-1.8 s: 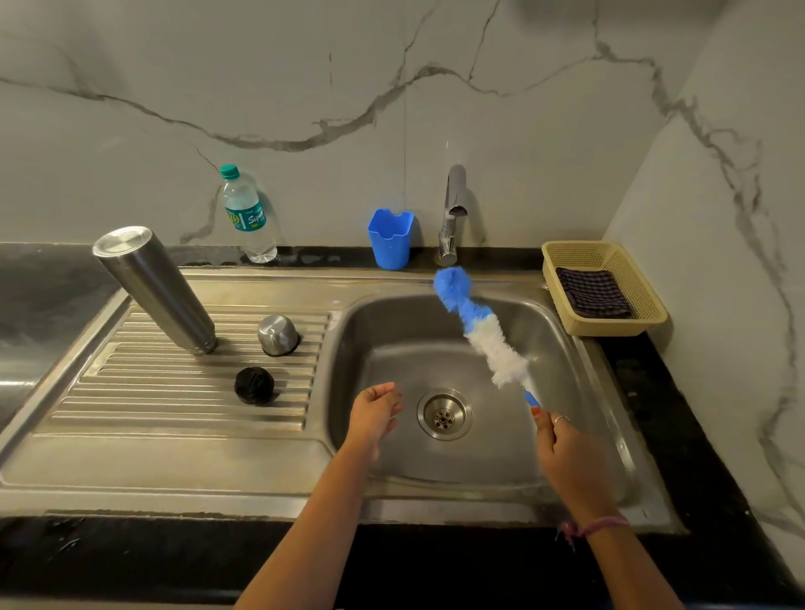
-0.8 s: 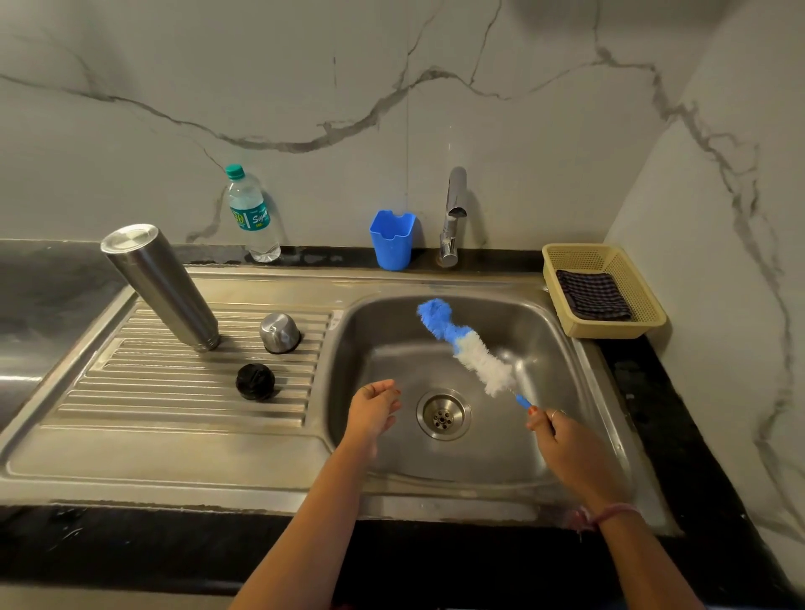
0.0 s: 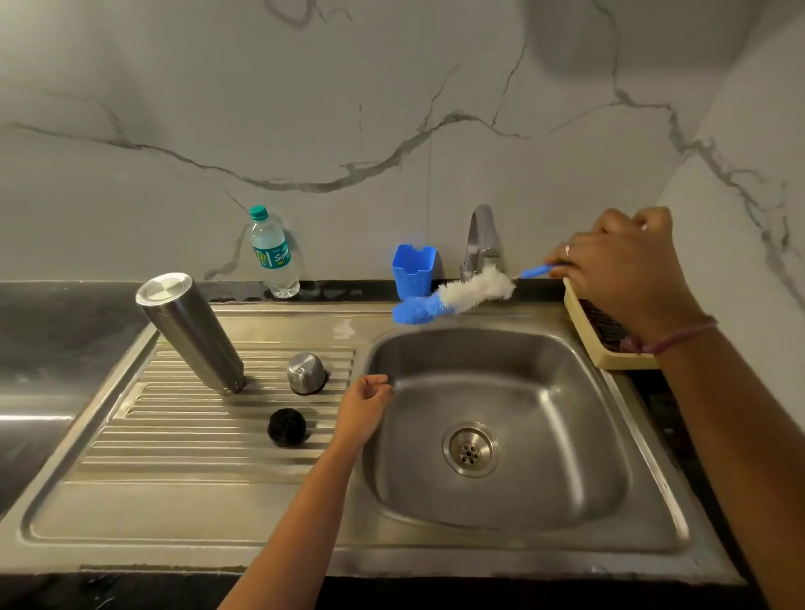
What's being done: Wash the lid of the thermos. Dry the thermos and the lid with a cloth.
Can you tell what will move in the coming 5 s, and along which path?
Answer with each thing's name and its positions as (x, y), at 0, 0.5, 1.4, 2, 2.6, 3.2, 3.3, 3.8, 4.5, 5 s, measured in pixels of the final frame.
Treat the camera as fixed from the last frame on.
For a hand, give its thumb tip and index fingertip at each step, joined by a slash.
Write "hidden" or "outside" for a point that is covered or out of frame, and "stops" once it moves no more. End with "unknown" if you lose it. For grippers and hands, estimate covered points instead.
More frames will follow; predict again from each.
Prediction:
blue and white bottle brush: (484, 288) (449, 176) (430, 217) (425, 223) stops
steel thermos: (195, 335) (195, 335) (195, 335) (195, 335) (195, 335) (195, 335) (195, 335) (195, 335) (200, 334) (193, 307)
left hand: (387, 390)/(386, 381) (375, 387)/(374, 379) (376, 376)/(376, 369) (377, 381)/(376, 374) (378, 383)/(378, 375) (366, 420)/(366, 410) (362, 427)/(361, 416) (263, 424)/(260, 408) (217, 333)/(165, 304) (191, 299)/(163, 280)
right hand: (561, 263)/(559, 260) (512, 104)/(515, 108) (449, 166)/(445, 163) (447, 172)/(430, 166) (447, 168)/(426, 159) (434, 336)/(436, 301) (430, 353)/(429, 319) (323, 392)/(327, 356) (228, 382)/(254, 342) (239, 371)/(275, 335)

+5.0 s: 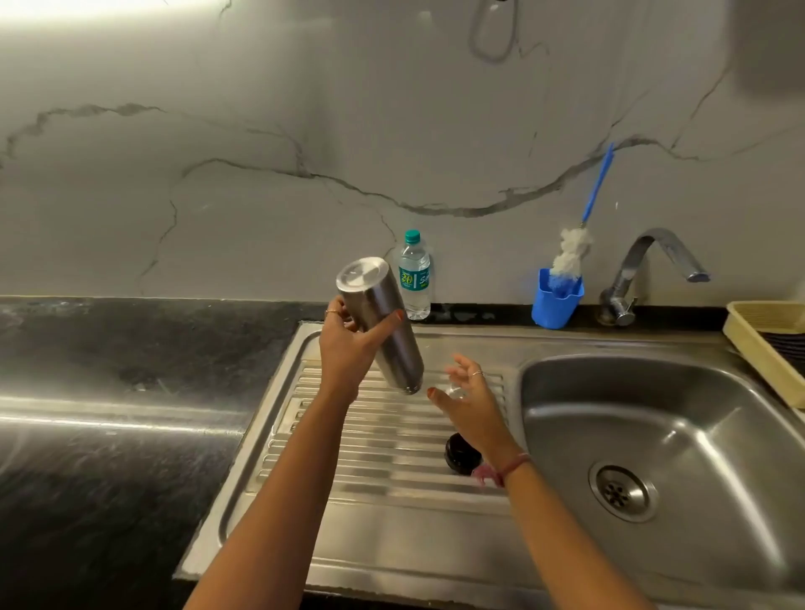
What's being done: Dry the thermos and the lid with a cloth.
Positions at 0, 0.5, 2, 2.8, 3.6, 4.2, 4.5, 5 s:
steel thermos: (382, 326) (482, 356) (709, 387) (684, 396) (690, 403) (652, 422) (643, 421) (617, 424)
dark checkered cloth: (789, 348) (789, 348) (789, 348) (784, 356) outside (779, 399) (768, 353) (698, 361)
left hand: (398, 317)/(363, 298) (467, 328)/(454, 325) (771, 382)/(677, 352) (723, 396)/(668, 363) (760, 419)/(675, 370) (717, 445)/(645, 379) (702, 446)/(638, 376) (667, 437)/(617, 381)
right hand: (428, 391)/(452, 356) (515, 438)/(534, 377) outside outside outside outside/(778, 379) (793, 343)/(760, 343) (712, 368)/(684, 362)

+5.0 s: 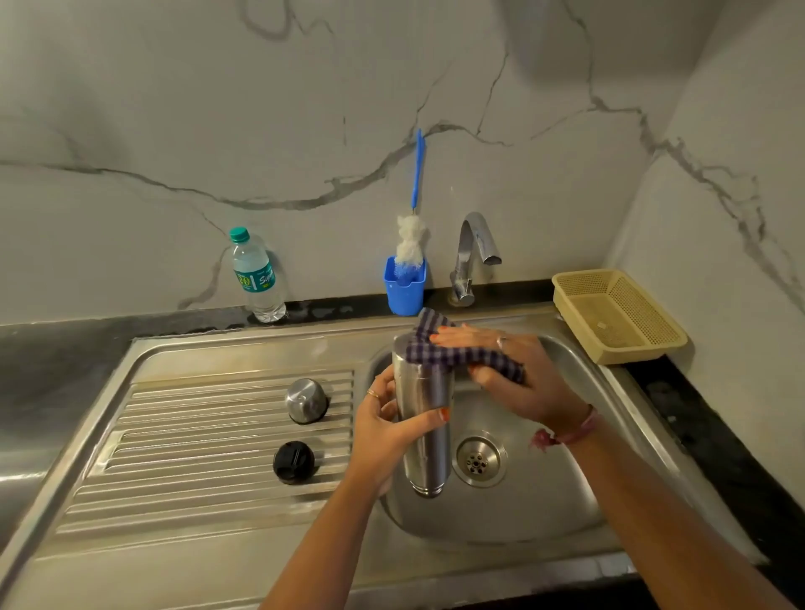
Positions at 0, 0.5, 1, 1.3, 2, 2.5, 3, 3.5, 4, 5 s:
steel thermos: (424, 413) (424, 410) (424, 397) (430, 397) (419, 348) (457, 386) (461, 393) (436, 375) (453, 390) (437, 379)
dark checkered cloth: (458, 350) (457, 340) (462, 330) (470, 337) (451, 408) (448, 338) (446, 311) (472, 432) (459, 350) (474, 399)
left hand: (449, 423)/(419, 372) (448, 419)/(420, 365) (437, 397)/(418, 351) (445, 390)/(426, 346) (404, 324)/(395, 310) (426, 343)/(445, 337) (434, 342)/(456, 339) (408, 340)/(423, 344) (433, 343)/(455, 347) (409, 345)/(430, 350)
right hand: (465, 356)/(441, 354) (463, 333)/(447, 346) (478, 327)/(455, 328) (489, 320)/(453, 315) (431, 395)/(453, 336) (428, 327)/(453, 279) (432, 289)/(434, 273) (454, 424)/(480, 355) (444, 340)/(453, 302) (460, 394)/(471, 345)

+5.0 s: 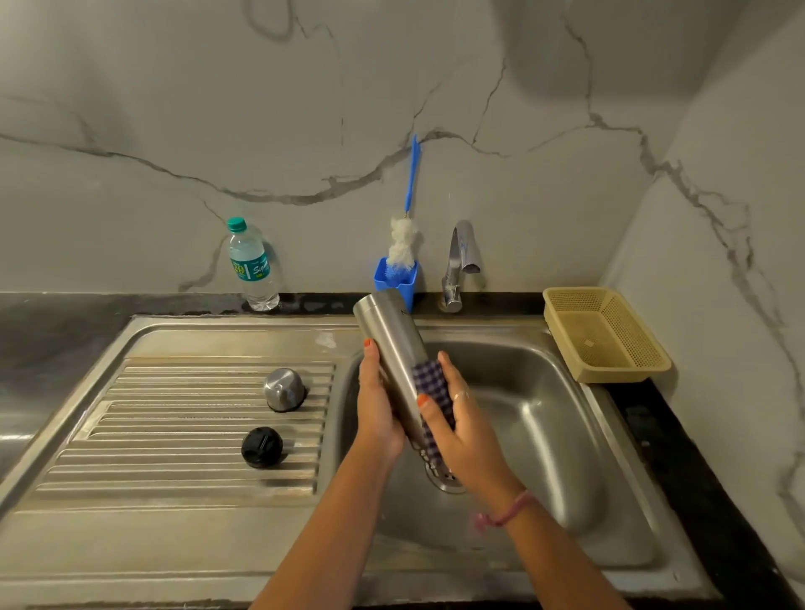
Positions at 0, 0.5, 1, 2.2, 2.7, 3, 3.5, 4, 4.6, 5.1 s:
steel thermos: (404, 380) (394, 381) (420, 386) (420, 392) (406, 378) (429, 394) (437, 410) (408, 373) (404, 368) (424, 381)
dark checkered cloth: (434, 402) (407, 401) (401, 320) (412, 328) (437, 416) (423, 310) (423, 324) (430, 434) (428, 407) (422, 328)
left hand: (377, 344)/(403, 351) (376, 349)/(414, 358) (389, 352)/(421, 354) (385, 339)/(423, 345) (388, 337)/(416, 348) (399, 342)/(433, 349) (412, 353)/(444, 356) (383, 331)/(406, 345) (386, 330)/(410, 342) (409, 340)/(431, 341)
right hand: (418, 396)/(438, 350) (395, 409)/(411, 349) (385, 317)/(401, 271) (400, 318)/(428, 275) (423, 405)/(440, 358) (410, 291)/(425, 264) (407, 326)/(432, 276) (411, 435)/(436, 374) (411, 413)/(440, 357) (407, 324)/(434, 283)

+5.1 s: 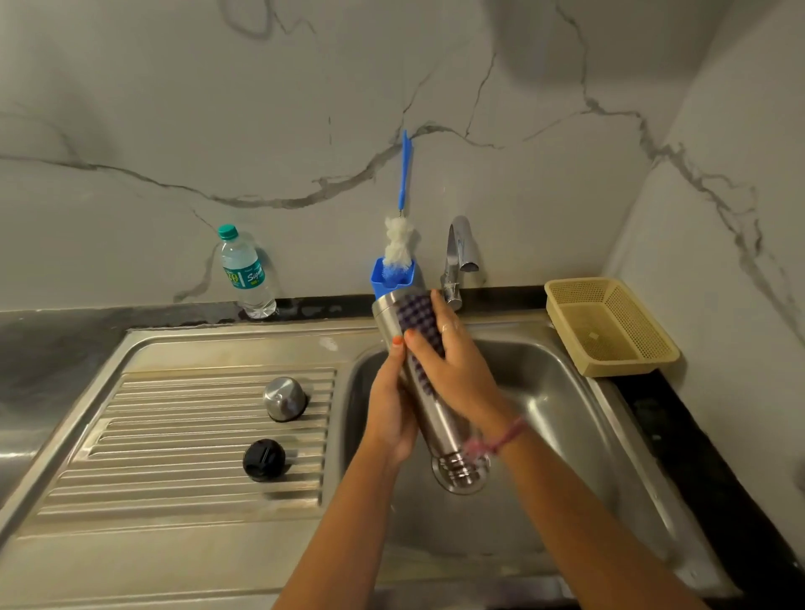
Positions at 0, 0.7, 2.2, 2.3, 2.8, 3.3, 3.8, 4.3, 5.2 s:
steel thermos: (426, 386) (410, 382) (383, 370) (382, 375) (398, 375) (414, 396) (381, 380) (368, 361) (385, 361)
dark checkered cloth: (421, 332) (425, 360) (408, 378) (412, 402) (403, 336) (407, 329) (433, 424) (409, 396) (461, 460)
left hand: (408, 345)/(431, 344) (392, 342)/(414, 345) (359, 348)/(391, 354) (358, 353)/(390, 360) (374, 349)/(399, 351) (414, 371)/(417, 373) (383, 353)/(385, 362) (371, 336)/(360, 354) (386, 335)/(389, 344)
right hand: (406, 329)/(431, 285) (412, 356)/(427, 317) (399, 387)/(415, 343) (403, 408)/(422, 361) (394, 321)/(393, 303) (398, 307)/(401, 288) (420, 402)/(415, 378) (398, 439)/(399, 374) (444, 407)/(421, 422)

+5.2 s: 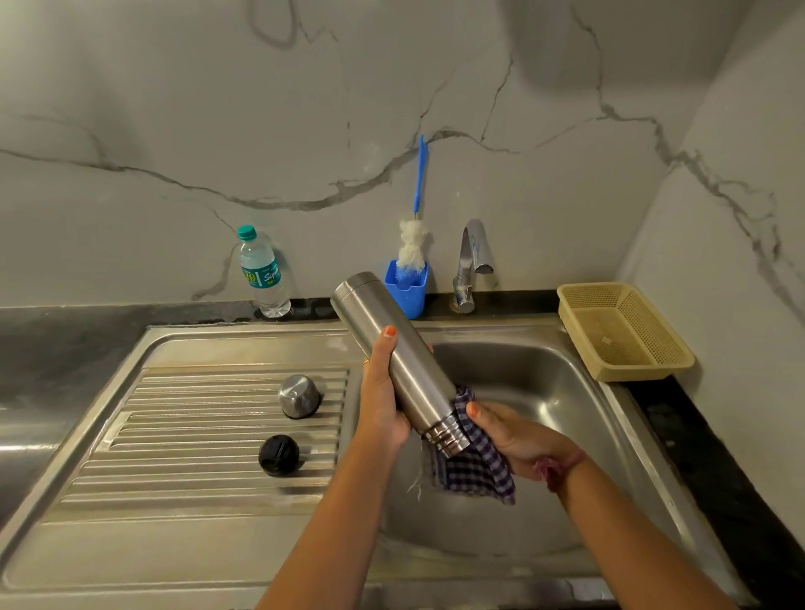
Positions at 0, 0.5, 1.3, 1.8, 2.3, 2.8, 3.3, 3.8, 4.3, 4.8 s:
steel thermos: (400, 360) (410, 347) (420, 346) (423, 338) (415, 338) (419, 344) (421, 339) (429, 333) (426, 336) (443, 336)
dark checkered cloth: (475, 458) (460, 410) (484, 458) (477, 421) (488, 425) (489, 457) (477, 456) (479, 440) (477, 451) (481, 472)
left hand: (403, 333)/(404, 343) (434, 325)/(389, 326) (444, 336)/(431, 333) (460, 340)/(420, 328) (452, 343)/(431, 332) (441, 337)/(430, 335) (441, 335)/(435, 325) (449, 337)/(432, 323) (448, 335)/(430, 319) (465, 340)/(453, 327)
right hand: (459, 405)/(435, 420) (419, 425)/(451, 379) (452, 451)/(437, 405) (444, 436)/(454, 383) (455, 437)/(453, 388) (464, 442)/(450, 407) (455, 433)/(444, 405) (445, 439)/(447, 400) (452, 428)/(450, 397) (468, 442)/(436, 426)

